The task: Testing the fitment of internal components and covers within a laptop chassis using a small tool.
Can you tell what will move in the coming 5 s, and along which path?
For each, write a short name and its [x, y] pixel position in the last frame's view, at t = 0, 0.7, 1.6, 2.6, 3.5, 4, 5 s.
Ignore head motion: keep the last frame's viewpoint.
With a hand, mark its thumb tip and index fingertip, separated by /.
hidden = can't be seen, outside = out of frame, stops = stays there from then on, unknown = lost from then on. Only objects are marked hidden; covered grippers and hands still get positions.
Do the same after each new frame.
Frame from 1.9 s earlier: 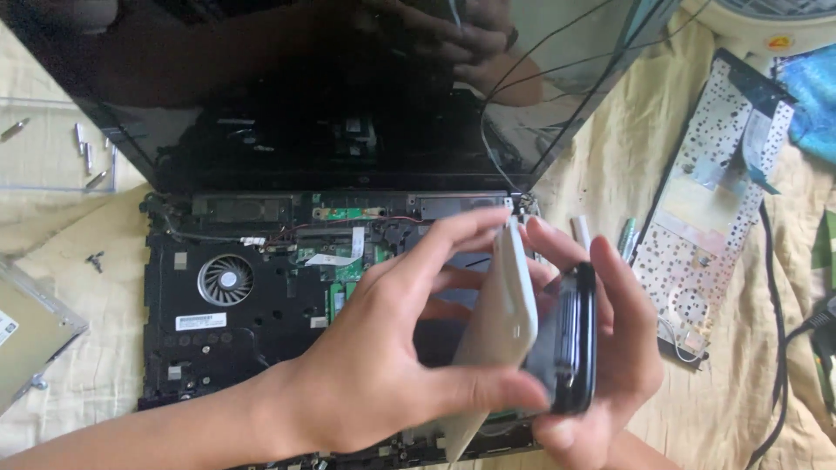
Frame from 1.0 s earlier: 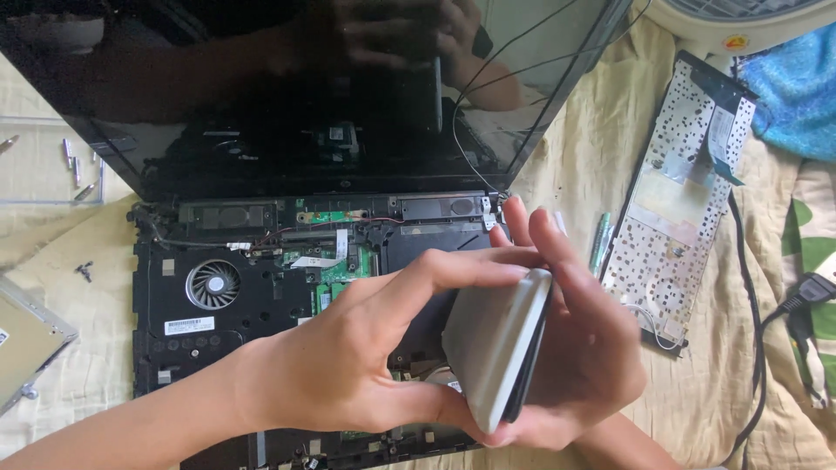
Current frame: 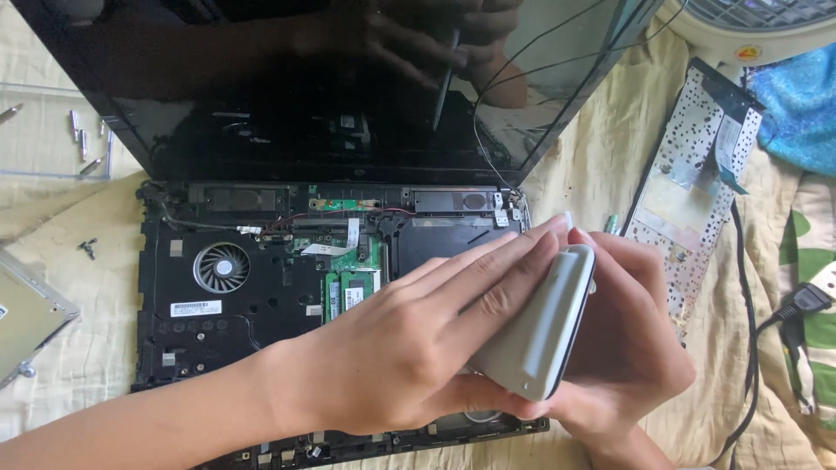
Casio scientific calculator: [542, 326] [464, 332] [407, 207] [380, 220] [444, 268] [483, 257] [467, 277]
left hand: [531, 414]/[552, 245] [507, 331]/[556, 317] [394, 174]/[397, 204] [273, 109]/[345, 101] [410, 201]/[434, 193] [416, 253]/[420, 216] [429, 253]/[415, 268]
right hand: [523, 406]/[592, 242] [602, 270]/[559, 250] [489, 319]/[457, 342] [491, 349]/[456, 345] [519, 284]/[478, 290] [550, 233]/[522, 225] [528, 275]/[517, 244]

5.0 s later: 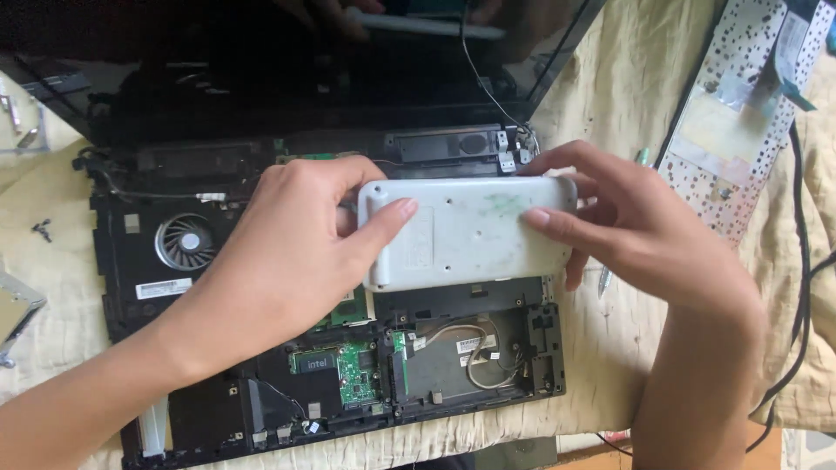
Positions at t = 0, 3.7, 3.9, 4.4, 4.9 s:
Casio scientific calculator: [468, 232] [491, 214] stops
white precision screwdriver: hidden [626, 163] [615, 175] [568, 174] [566, 235]
left hand: [413, 208]/[399, 227] outside/[4, 202] [12, 198]/[32, 198] [35, 195]/[65, 217] [436, 144]/[457, 159]
right hand: [534, 227]/[522, 190] [669, 142]/[645, 148] [660, 145]/[633, 156] [613, 163]/[602, 168] [588, 276]/[607, 234]

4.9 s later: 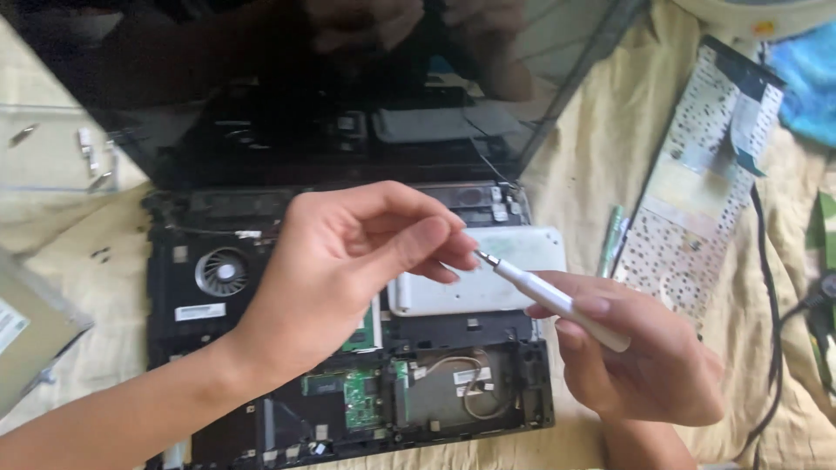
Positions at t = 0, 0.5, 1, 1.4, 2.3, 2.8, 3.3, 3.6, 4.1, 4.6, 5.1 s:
white precision screwdriver: [551, 299] [542, 290] [541, 294] [545, 278] [510, 296] [509, 287] [511, 288] [512, 294] [508, 300] [507, 293] [520, 304]
tiny black screw: [475, 251] [474, 245] [476, 247] [476, 246] [471, 284] [465, 285] [465, 283] [464, 287] [462, 289] hidden hidden
left hand: [445, 227]/[461, 235] [464, 242]/[479, 246] [471, 248]/[478, 247] [469, 249]/[475, 244] [454, 274]/[476, 265] [446, 276]/[473, 264] [457, 287]/[470, 271] [458, 289]/[465, 280] [459, 302]/[467, 282] [477, 291]/[473, 290] [479, 291]/[479, 290]
right hand: [574, 333]/[587, 299] [559, 317]/[567, 282] [558, 316]/[563, 287] [567, 286]/[566, 258] [488, 292]/[505, 283] [498, 276]/[507, 273] [500, 278]/[508, 269] [500, 291]/[504, 281] [499, 305]/[506, 274] [490, 280]/[511, 274] [511, 302]/[518, 300]

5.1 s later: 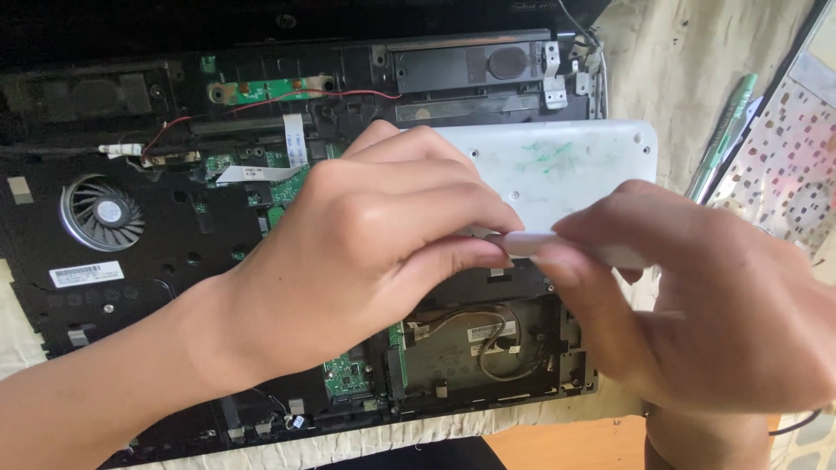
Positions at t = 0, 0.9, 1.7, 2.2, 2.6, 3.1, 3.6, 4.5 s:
white precision screwdriver: [568, 248] [576, 212] [582, 216] [587, 230] [587, 245] [571, 255] [537, 252] [546, 242]
left hand: [508, 243]/[509, 242] [499, 227]/[503, 230] [503, 230]/[500, 229] [485, 220]/[505, 232] [497, 227]/[506, 228] [509, 226]/[528, 229] [520, 244]/[530, 231] [521, 253]/[516, 252]
right hand: [555, 248]/[563, 237] [582, 182]/[605, 180] [586, 194]/[618, 187] [593, 213]/[595, 220] [600, 233]/[599, 238] [623, 239]/[617, 242] [644, 256]/[633, 256] [629, 240]/[616, 244]

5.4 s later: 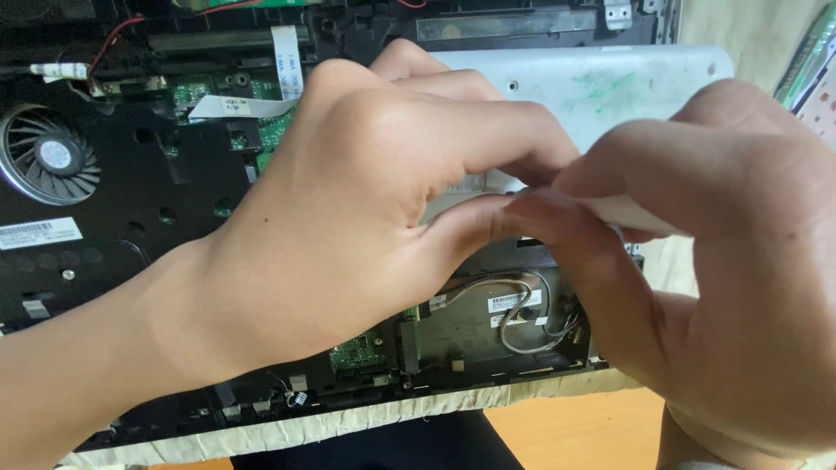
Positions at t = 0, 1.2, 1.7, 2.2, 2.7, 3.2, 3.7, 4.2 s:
white precision screwdriver: [614, 210] [612, 224] [706, 210] [688, 214] [687, 210] [670, 215] [683, 230] [689, 223]
tiny black screw: hidden [502, 188] [527, 186] [532, 183] [537, 180] [541, 179] [545, 178] [549, 178]
left hand: [565, 210]/[572, 202] [557, 217]/[563, 187] [537, 217]/[545, 178] [533, 190]/[557, 158] [537, 182]/[585, 138] [544, 201]/[567, 142] [556, 223]/[544, 181] [553, 191]/[550, 177]
right hand: [651, 222]/[624, 222] [666, 238]/[628, 232] [753, 207]/[689, 210] [730, 217]/[667, 227] [712, 212]/[702, 157] [688, 210]/[667, 217] [730, 240]/[668, 240] [736, 232]/[662, 241]

